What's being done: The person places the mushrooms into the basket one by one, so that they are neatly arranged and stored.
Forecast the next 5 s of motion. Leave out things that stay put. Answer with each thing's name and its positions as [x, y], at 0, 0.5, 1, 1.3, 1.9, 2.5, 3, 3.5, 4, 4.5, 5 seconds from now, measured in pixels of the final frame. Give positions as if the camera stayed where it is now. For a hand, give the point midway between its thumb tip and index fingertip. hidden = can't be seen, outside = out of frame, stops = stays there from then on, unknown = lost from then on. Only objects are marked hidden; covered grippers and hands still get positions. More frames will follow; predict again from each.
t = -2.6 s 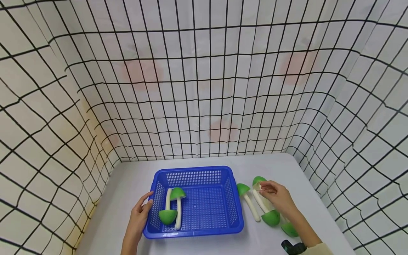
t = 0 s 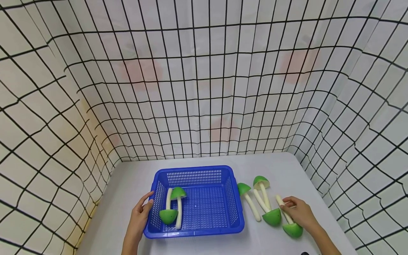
green-capped toy mushroom: [289, 220] [289, 217] [286, 213] [285, 210] [279, 206] [270, 201] [261, 197] [253, 195] [246, 194] [238, 193] [229, 193]
right hand: [285, 202] [286, 199] [285, 194] [283, 192] [277, 188] [270, 183] [261, 180] [255, 178] [247, 178] [239, 178] [231, 178]

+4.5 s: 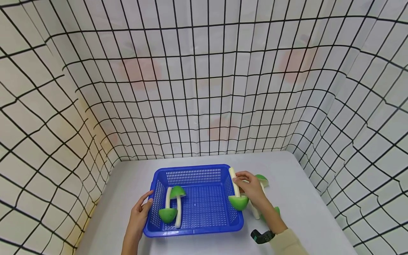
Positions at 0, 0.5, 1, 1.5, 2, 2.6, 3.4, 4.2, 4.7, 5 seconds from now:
green-capped toy mushroom: [237, 192] [228, 191] [220, 192] [212, 193] [202, 198] [195, 202] [190, 210] stops
right hand: [238, 177] [230, 176] [222, 177] [214, 179] [205, 183] [198, 188] [194, 197] [194, 199] stops

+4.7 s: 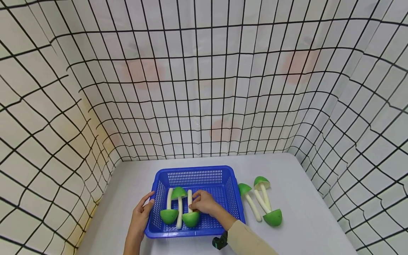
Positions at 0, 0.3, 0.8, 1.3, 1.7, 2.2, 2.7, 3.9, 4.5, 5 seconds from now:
right hand: [195, 202] [195, 202] [199, 198] [204, 195] [209, 194] [217, 189] [229, 184] [257, 184] [264, 187] [269, 192]

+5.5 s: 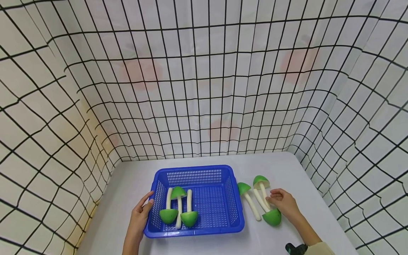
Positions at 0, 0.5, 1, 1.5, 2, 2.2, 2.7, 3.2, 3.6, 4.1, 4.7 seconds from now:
green-capped toy mushroom: [263, 188] [263, 188] [264, 187] [267, 184] [267, 182] [266, 179] [263, 177] [257, 176] [253, 176] [245, 175] [230, 175]
right hand: [272, 195] [271, 198] [272, 198] [274, 195] [272, 192] [272, 190] [268, 187] [262, 186] [258, 187] [249, 185] [235, 186]

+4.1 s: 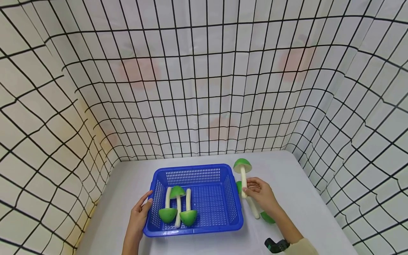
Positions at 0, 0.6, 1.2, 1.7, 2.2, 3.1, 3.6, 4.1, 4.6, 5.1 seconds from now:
green-capped toy mushroom: [244, 174] [228, 173] [219, 177] [210, 181] [207, 184] [201, 188] [198, 192] stops
right hand: [248, 184] [234, 184] [224, 187] [215, 190] [213, 193] [207, 197] [204, 200] [204, 204] [204, 205] [207, 200]

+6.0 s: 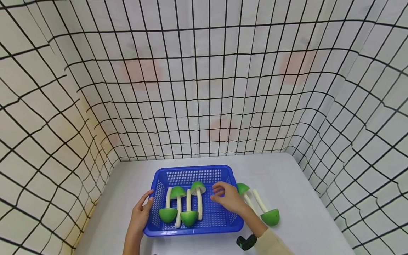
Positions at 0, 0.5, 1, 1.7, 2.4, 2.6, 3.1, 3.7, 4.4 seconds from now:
right hand: [216, 192] [231, 186] [239, 184] [255, 188] [261, 195] [262, 197] [266, 200] [268, 195] [267, 191]

